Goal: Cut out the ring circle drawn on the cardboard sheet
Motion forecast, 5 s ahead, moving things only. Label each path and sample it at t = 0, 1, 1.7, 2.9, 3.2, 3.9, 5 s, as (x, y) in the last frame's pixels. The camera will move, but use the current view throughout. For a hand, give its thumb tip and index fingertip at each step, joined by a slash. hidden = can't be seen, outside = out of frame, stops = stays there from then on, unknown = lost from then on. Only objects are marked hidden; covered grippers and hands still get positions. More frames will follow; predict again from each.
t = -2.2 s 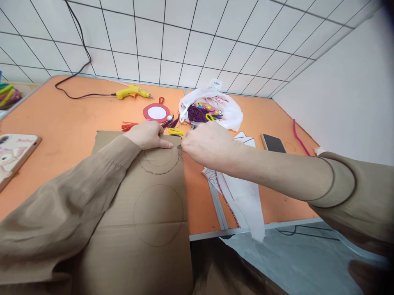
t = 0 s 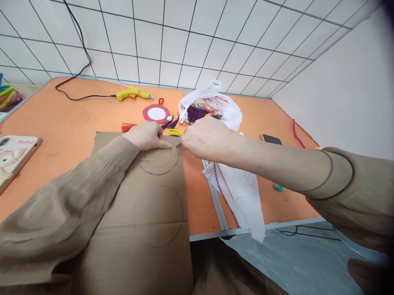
brown cardboard sheet with drawn circles: (138, 202) (126, 196) (111, 161) (105, 159) stops
purple thread snips: hidden (177, 129) (191, 146) (189, 169) (187, 170) hidden hidden
left hand: (172, 147)/(157, 141) (172, 144)/(157, 136) (171, 146)/(170, 124) (187, 158)/(178, 145) (187, 159)/(178, 147) (181, 155)/(175, 149) (183, 160)/(174, 150)
right hand: (193, 139)/(194, 151) (177, 143)/(182, 137) (180, 159)/(189, 149) (190, 171)/(200, 172) (191, 170)/(200, 172) (191, 174)/(195, 174) (187, 170)/(193, 168)

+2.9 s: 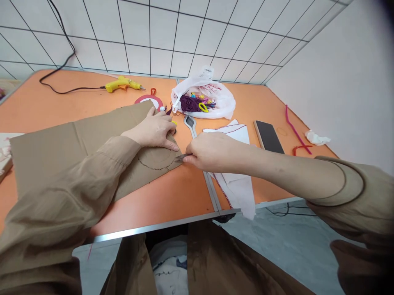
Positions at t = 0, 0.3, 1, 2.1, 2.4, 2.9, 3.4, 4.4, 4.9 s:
right hand: (184, 159)/(194, 160) (184, 158)/(193, 159) (185, 162)/(188, 161) (181, 158)/(187, 156) (182, 158)/(191, 153) (182, 157)/(188, 152) (180, 158)/(187, 155) stops

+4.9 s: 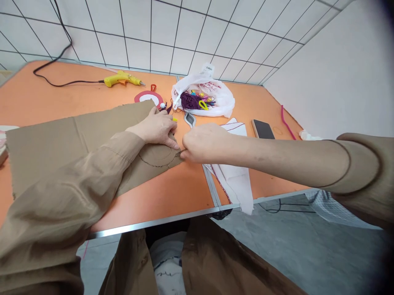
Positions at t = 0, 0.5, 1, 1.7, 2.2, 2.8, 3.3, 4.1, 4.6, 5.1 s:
brown cardboard sheet with drawn circles: (96, 150) (98, 152) (98, 151) (99, 150) (98, 150) (98, 150) (102, 138) (112, 111) (132, 91) (142, 99)
purple thread snips: (184, 150) (186, 149) (185, 148) (184, 148) (184, 149) (189, 139) (193, 131) (209, 124) (210, 124) (219, 116)

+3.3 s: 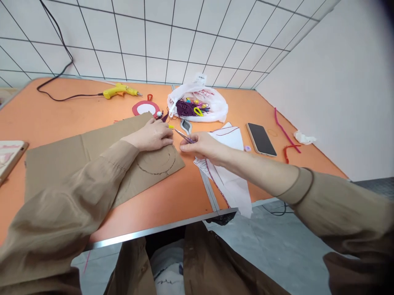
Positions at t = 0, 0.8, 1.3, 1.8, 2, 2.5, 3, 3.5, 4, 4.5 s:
brown cardboard sheet with drawn circles: (101, 148) (110, 124) (127, 105) (137, 111) (142, 119) (141, 119) (133, 105) (138, 108) (131, 113) (118, 106)
purple thread snips: (186, 138) (202, 130) (203, 130) (212, 119) (209, 119) (207, 116) (206, 120) (201, 123) (196, 128) (187, 143)
right hand: (179, 147)/(185, 145) (187, 143)/(197, 140) (181, 141)/(188, 146) (192, 127)/(197, 140) (189, 128)/(196, 142) (189, 128)/(192, 140) (189, 129)/(191, 140) (184, 132)/(187, 146) (192, 128)/(182, 143) (178, 141)/(174, 150)

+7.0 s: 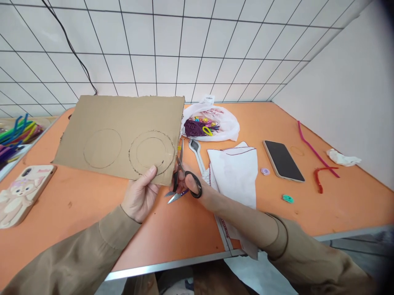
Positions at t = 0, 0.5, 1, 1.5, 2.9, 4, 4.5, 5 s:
brown cardboard sheet with drawn circles: (122, 136) (120, 134) (96, 119) (92, 115) (149, 137) (147, 141) (120, 130) (118, 130)
black-handled scissors: (183, 173) (184, 174) (183, 173) (184, 175) (181, 177) hidden (180, 186) (180, 186)
left hand: (158, 165)/(160, 151) (158, 167)/(150, 149) (152, 162)/(139, 145) (156, 163)/(136, 143) (153, 170)/(155, 151) (162, 174)/(162, 155) (157, 168)/(151, 149) (157, 168)/(150, 149)
right hand: (187, 176)/(177, 180) (175, 182)/(182, 182) (186, 175)/(177, 182) (185, 171)/(179, 182) (184, 177)/(182, 175) (180, 170)/(179, 175) unknown

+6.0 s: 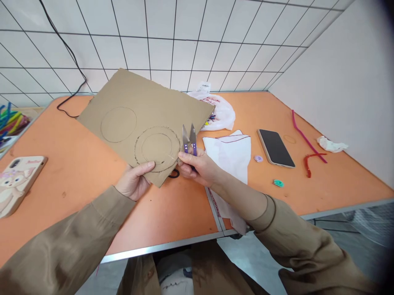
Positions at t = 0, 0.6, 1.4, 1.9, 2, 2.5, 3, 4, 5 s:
brown cardboard sheet with drawn circles: (142, 120) (139, 115) (139, 115) (108, 108) (121, 112) (126, 111) (128, 108) (118, 104) (78, 98)
purple thread snips: (190, 143) (190, 143) (195, 139) (189, 143) (186, 146) (188, 147) (185, 151) (182, 145) (175, 163)
left hand: (157, 161)/(153, 138) (157, 163)/(154, 139) (157, 161)/(152, 139) (156, 157)/(146, 137) (158, 159)/(152, 140) (161, 161)/(158, 142) (157, 161)/(154, 140) (157, 159)/(152, 139) (151, 154)/(137, 135)
right hand: (177, 153)/(182, 164) (178, 153)/(189, 162) (183, 146)/(192, 158) (177, 151)/(181, 156) (172, 157)/(181, 160) (175, 163)/(188, 164) (171, 163)/(185, 166) (181, 146)/(188, 159) (176, 155)/(172, 171)

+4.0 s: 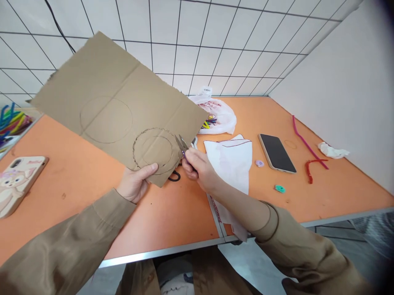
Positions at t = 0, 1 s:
brown cardboard sheet with drawn circles: (122, 107) (83, 100)
purple thread snips: (184, 148) (177, 166)
left hand: (159, 162)/(154, 141) (153, 157)/(139, 138)
right hand: (184, 149)/(189, 163) (177, 158)/(174, 174)

